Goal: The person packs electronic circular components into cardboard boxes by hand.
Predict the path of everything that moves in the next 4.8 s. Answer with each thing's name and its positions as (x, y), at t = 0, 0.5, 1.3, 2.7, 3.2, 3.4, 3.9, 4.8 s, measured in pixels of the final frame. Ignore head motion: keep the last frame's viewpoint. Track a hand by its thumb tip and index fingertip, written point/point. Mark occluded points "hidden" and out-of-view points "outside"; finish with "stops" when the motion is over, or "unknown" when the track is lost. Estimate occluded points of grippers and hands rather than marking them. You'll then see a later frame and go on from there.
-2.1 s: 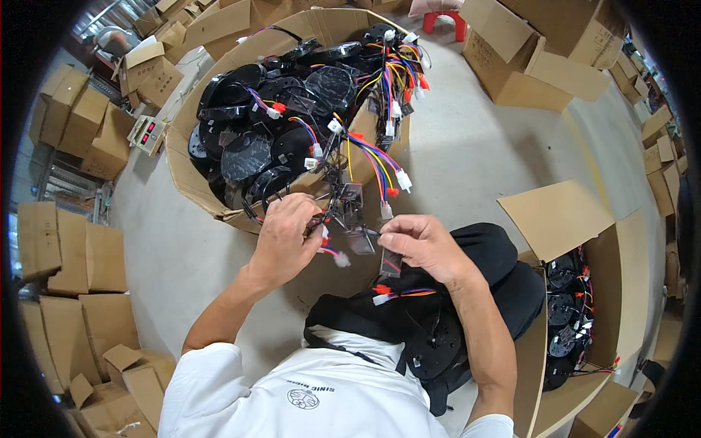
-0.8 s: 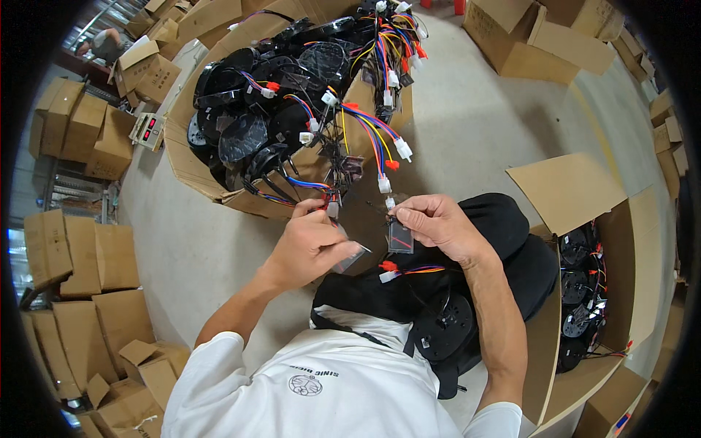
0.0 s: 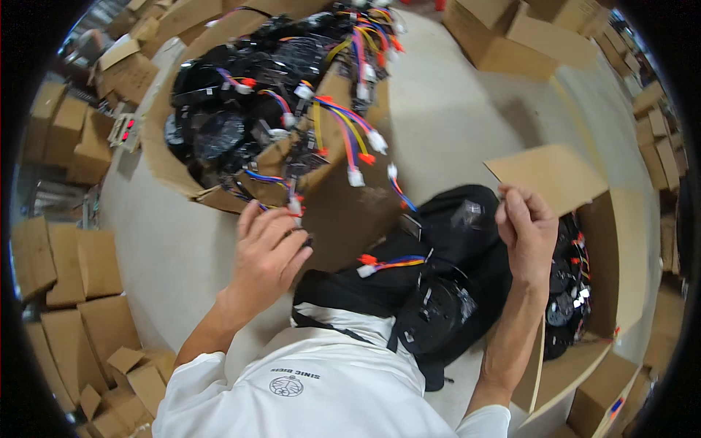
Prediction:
stacked pair of black oval components with wires: (434, 315) (436, 313) (464, 307) (621, 266) (663, 329) (629, 359) (543, 298) hidden
left hand: (311, 253)/(305, 247) (406, 316)/(408, 289) (406, 250)/(433, 241) (579, 241)/(574, 192) unknown
right hand: (506, 192)/(496, 186) (443, 317)/(482, 284) (491, 290)/(512, 251) (583, 289)/(613, 272) unknown

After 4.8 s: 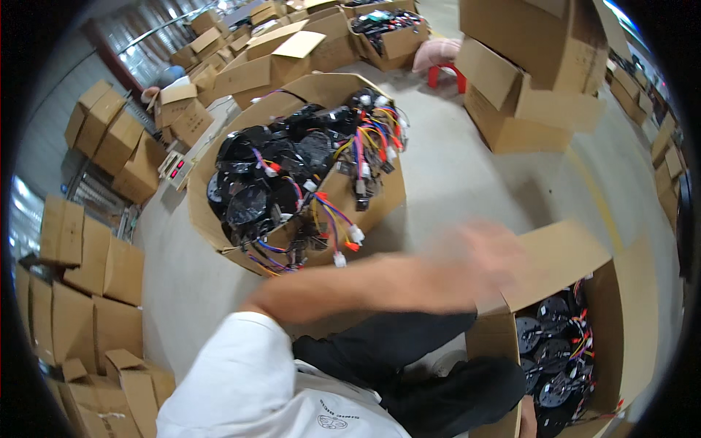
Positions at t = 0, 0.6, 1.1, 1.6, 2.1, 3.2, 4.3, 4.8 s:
glossy black oval component with wires: hidden hidden (221, 106) (407, 98) (589, 271) (556, 314) (446, 287) (523, 386)
black oval component with wires and white label: hidden (285, 159) (285, 159) (284, 159) (283, 160) (243, 41) (410, 288) (513, 409)
left hand: (500, 279)/(513, 260) (234, 147)/(229, 126) (223, 112)/(215, 105) (353, 160)/(350, 137) (278, 165)/(283, 142) (242, 43)/(248, 10) (384, 282)/(380, 263) (404, 368)/(415, 356)
right hand: (515, 392)/(508, 398) (537, 418)/(535, 423) (563, 384)/(565, 384) (525, 140)/(485, 112) (609, 306)/(599, 286) (570, 339)/(566, 318) (463, 328)/(444, 297) outside/(521, 415)

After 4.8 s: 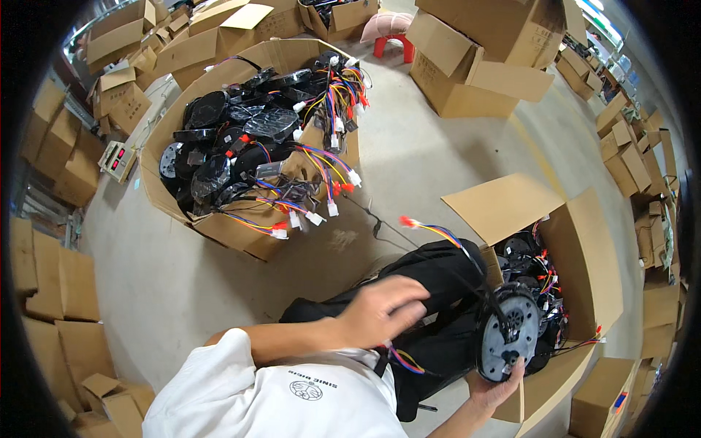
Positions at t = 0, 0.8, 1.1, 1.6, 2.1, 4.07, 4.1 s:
glossy black oval component with wires: (513, 312) (504, 326) (493, 317) (508, 329) (513, 339) (526, 348) (526, 349)
black oval component with wires and white label: (508, 336) (507, 360) (494, 354) (521, 350) (527, 357) (533, 373) (533, 374)
left hand: (415, 306)/(420, 292) (300, 191)/(296, 190) (289, 180)/(288, 172) (279, 146)/(277, 154) (314, 204)/(318, 195) (316, 217)/(314, 213) (315, 218)/(312, 219)
right hand: (521, 360)/(516, 340) (519, 383)/(525, 362) (516, 376)/(519, 357) (536, 375)/(530, 359) (541, 382)/(536, 369) (543, 394)/(546, 380) (543, 396)/(546, 381)

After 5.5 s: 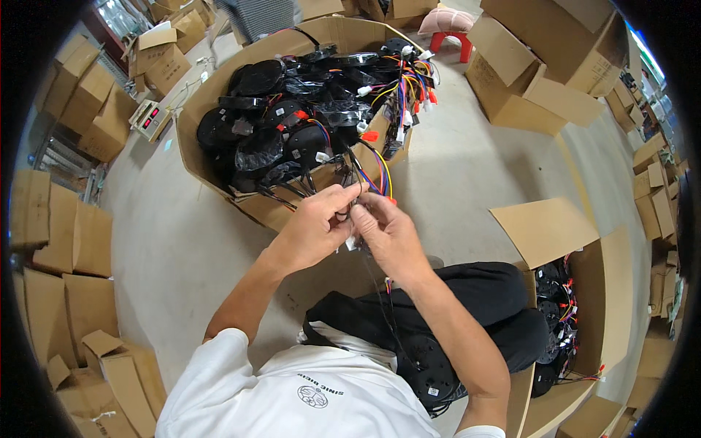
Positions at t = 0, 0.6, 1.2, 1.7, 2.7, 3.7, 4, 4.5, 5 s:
left hand: (345, 222)/(362, 185) (342, 227)/(350, 209) (355, 262)/(350, 228) (357, 244)/(354, 228) (364, 215)/(372, 204) (383, 221)/(388, 211) (381, 224)/(394, 200) (370, 228)/(383, 194) (363, 307)/(365, 276)
right hand: (357, 214)/(356, 206) (372, 249)/(372, 263) (423, 260)/(412, 265) (427, 263)/(418, 267) (426, 214)/(415, 233) (437, 215)/(413, 222) (424, 215)/(408, 217) (392, 219)/(386, 226) (387, 235)/(373, 233)

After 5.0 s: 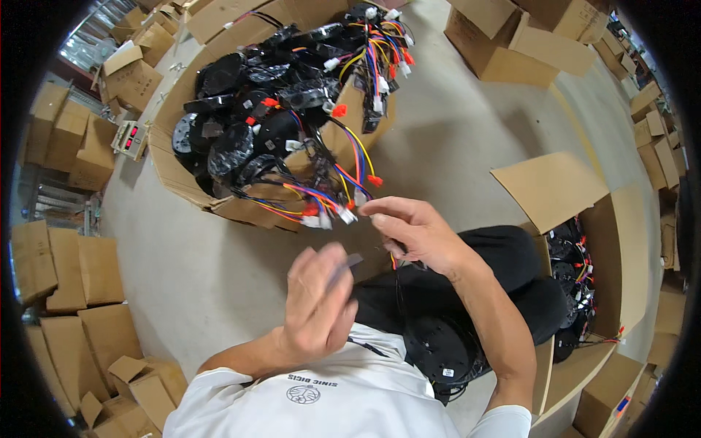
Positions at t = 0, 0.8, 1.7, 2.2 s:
glossy black oval component with wires: (447, 356) (468, 354) hidden (610, 362)
black oval component with wires and white label: (440, 349) (461, 347) hidden (607, 362)
left hand: (358, 302)/(353, 270) (414, 333)/(407, 325) (671, 286)/(671, 267) (592, 294)/(590, 282)
right hand: (374, 219)/(360, 218) (464, 361)/(484, 330) (631, 350)/(638, 322) (600, 376)/(596, 372)

